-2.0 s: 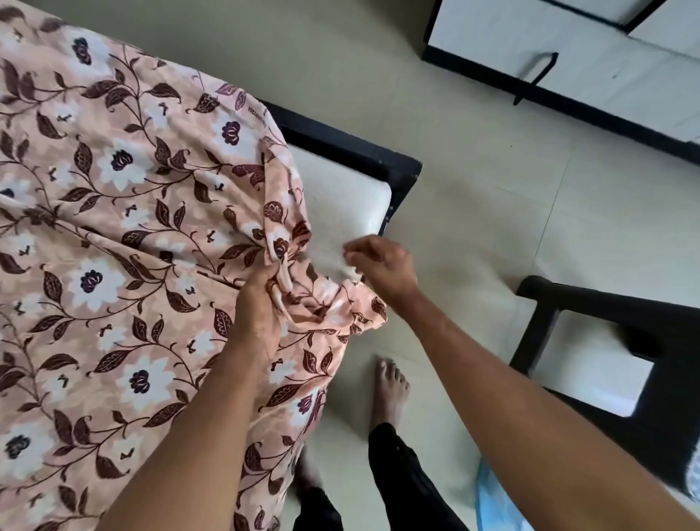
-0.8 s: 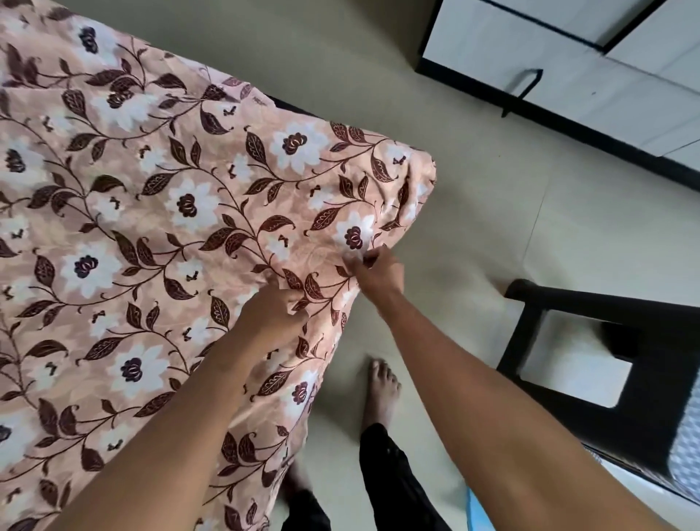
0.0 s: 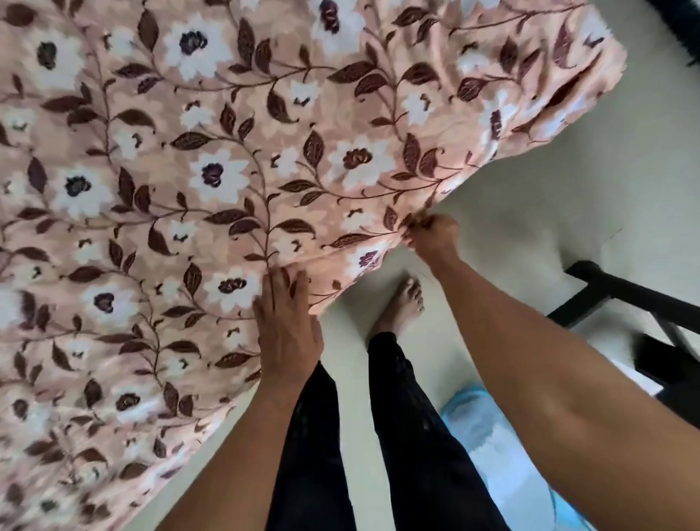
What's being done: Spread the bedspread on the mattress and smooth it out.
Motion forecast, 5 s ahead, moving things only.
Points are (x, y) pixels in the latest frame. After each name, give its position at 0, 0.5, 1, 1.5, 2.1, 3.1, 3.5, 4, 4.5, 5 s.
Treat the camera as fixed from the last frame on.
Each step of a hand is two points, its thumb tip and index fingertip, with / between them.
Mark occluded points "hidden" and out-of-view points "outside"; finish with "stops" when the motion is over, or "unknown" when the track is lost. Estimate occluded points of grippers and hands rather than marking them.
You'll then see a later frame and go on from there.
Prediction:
pink floral bedspread: (213, 181) (185, 260) (164, 342) (139, 363) (147, 361) (102, 340) (102, 340) outside outside (134, 145)
left hand: (306, 319)/(298, 272) (250, 402)/(248, 398) (251, 384)/(255, 392) (218, 462)/(217, 463) (167, 480)/(164, 487) outside outside outside outside outside
right hand: (407, 228)/(410, 239) (313, 339)/(318, 319) (303, 335)/(300, 342) (263, 428)/(267, 425) (215, 421)/(219, 431) outside outside outside outside outside

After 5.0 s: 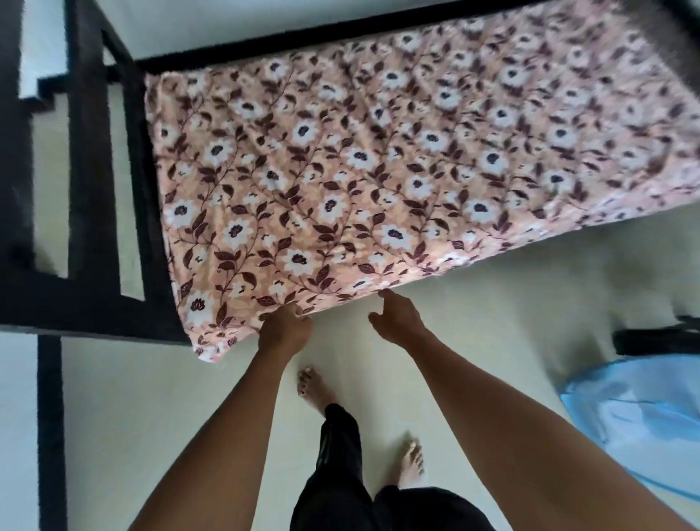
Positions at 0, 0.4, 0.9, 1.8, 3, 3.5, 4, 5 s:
pink floral bedspread: (377, 164) (377, 164) (377, 164) (377, 164) (377, 164) (603, 75) (593, 71) (617, 86)
left hand: (306, 320)/(303, 316) (496, 323)/(480, 295) (676, 256)/(660, 238) outside outside outside/(678, 123) outside/(688, 119) outside
right hand: (372, 315)/(382, 295) (606, 349)/(620, 323) outside outside outside outside/(676, 58) (667, 40)/(678, 35) outside

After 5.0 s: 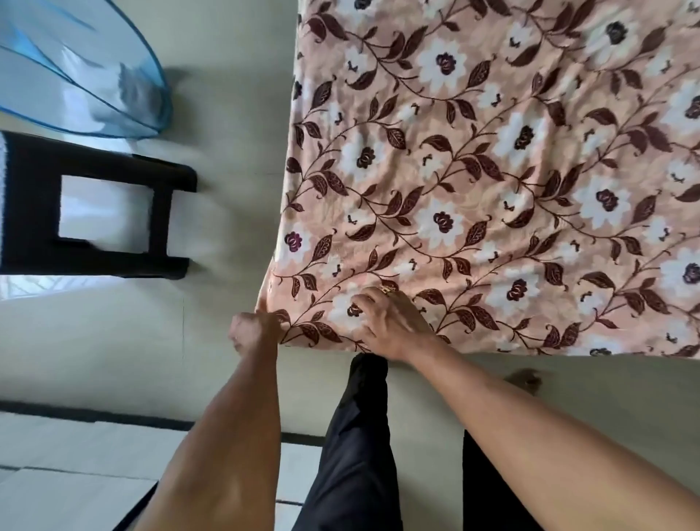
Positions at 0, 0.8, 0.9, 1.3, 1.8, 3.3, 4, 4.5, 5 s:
pink floral bedspread: (492, 175) (513, 140) (531, 137) (618, 148) (692, 129) (599, 187) (592, 150) (591, 174) (594, 189)
left hand: (269, 309)/(258, 327) (488, 321)/(483, 312) (529, 343)/(519, 324) (688, 377)/(663, 343) outside outside outside outside outside
right hand: (362, 324)/(355, 292) (588, 347)/(598, 327) (628, 358)/(634, 336) outside outside outside outside outside outside

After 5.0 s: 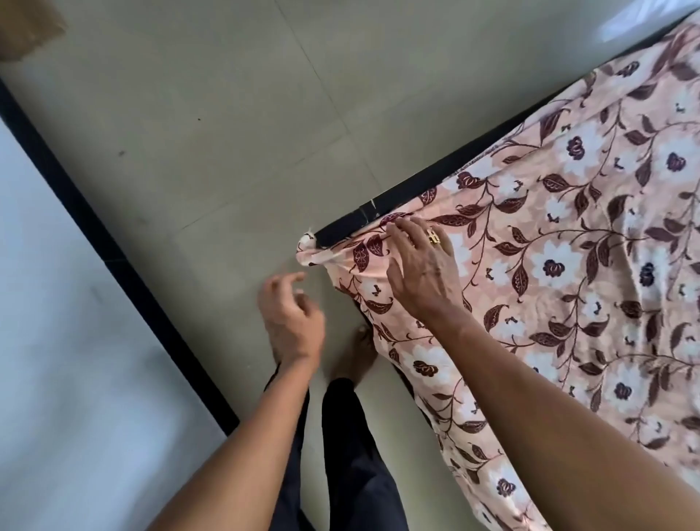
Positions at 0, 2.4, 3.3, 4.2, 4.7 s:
pink floral bedspread: (569, 274) (484, 307) (596, 391) outside outside
left hand: (299, 295)/(300, 273) (325, 261)/(342, 250) (442, 481)/(439, 480) outside outside
right hand: (393, 260)/(393, 225) (373, 318)/(373, 304) (440, 457)/(434, 452) outside outside

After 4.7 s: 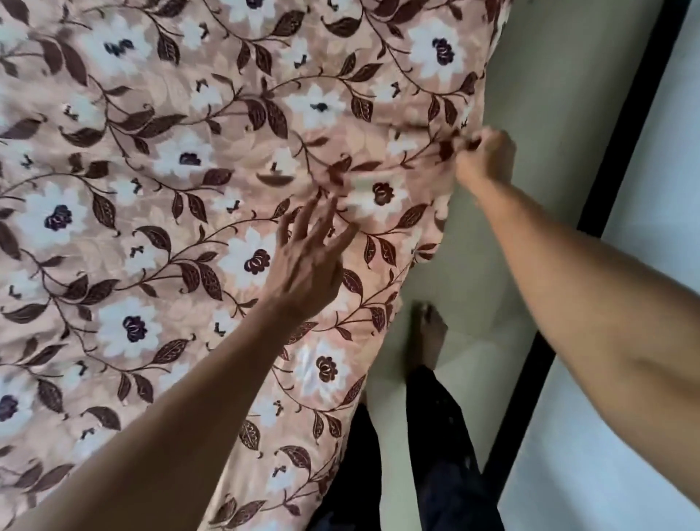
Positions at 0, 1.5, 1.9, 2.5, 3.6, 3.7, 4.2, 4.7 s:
pink floral bedspread: (208, 219) outside outside outside outside outside outside (353, 27)
left hand: (334, 259)/(351, 222) (380, 18)/(396, 6) outside outside outside outside (549, 45)/(542, 51) (536, 45)/(539, 42)
right hand: (460, 138)/(465, 143) (485, 62)/(495, 59) outside outside outside outside outside outside

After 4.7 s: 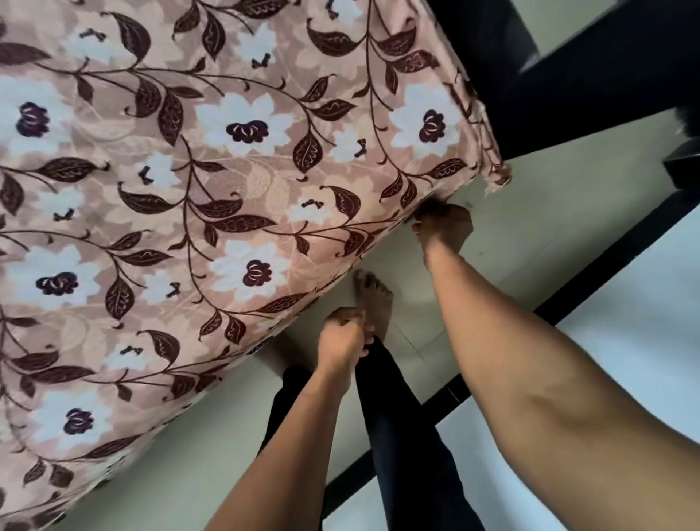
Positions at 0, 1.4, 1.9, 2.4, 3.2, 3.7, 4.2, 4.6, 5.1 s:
pink floral bedspread: (191, 192) (264, 143) (277, 161) (273, 176) (271, 167) (263, 144) (189, 96) (117, 76) outside
left hand: (359, 319)/(368, 315) (406, 271)/(418, 213) (407, 275)/(409, 223) (411, 268)/(396, 235) (392, 234)/(400, 226) (449, 234)/(423, 194) (408, 229)/(417, 217) (368, 189)/(362, 133) (328, 223)/(302, 158)
right hand: (422, 215)/(421, 213) (469, 128)/(426, 149) (472, 192)/(463, 186) (469, 142)/(433, 144) (454, 154)/(433, 141) (470, 154)/(452, 148) (438, 157)/(455, 151) (412, 171)/(439, 112) (351, 197)/(346, 133)

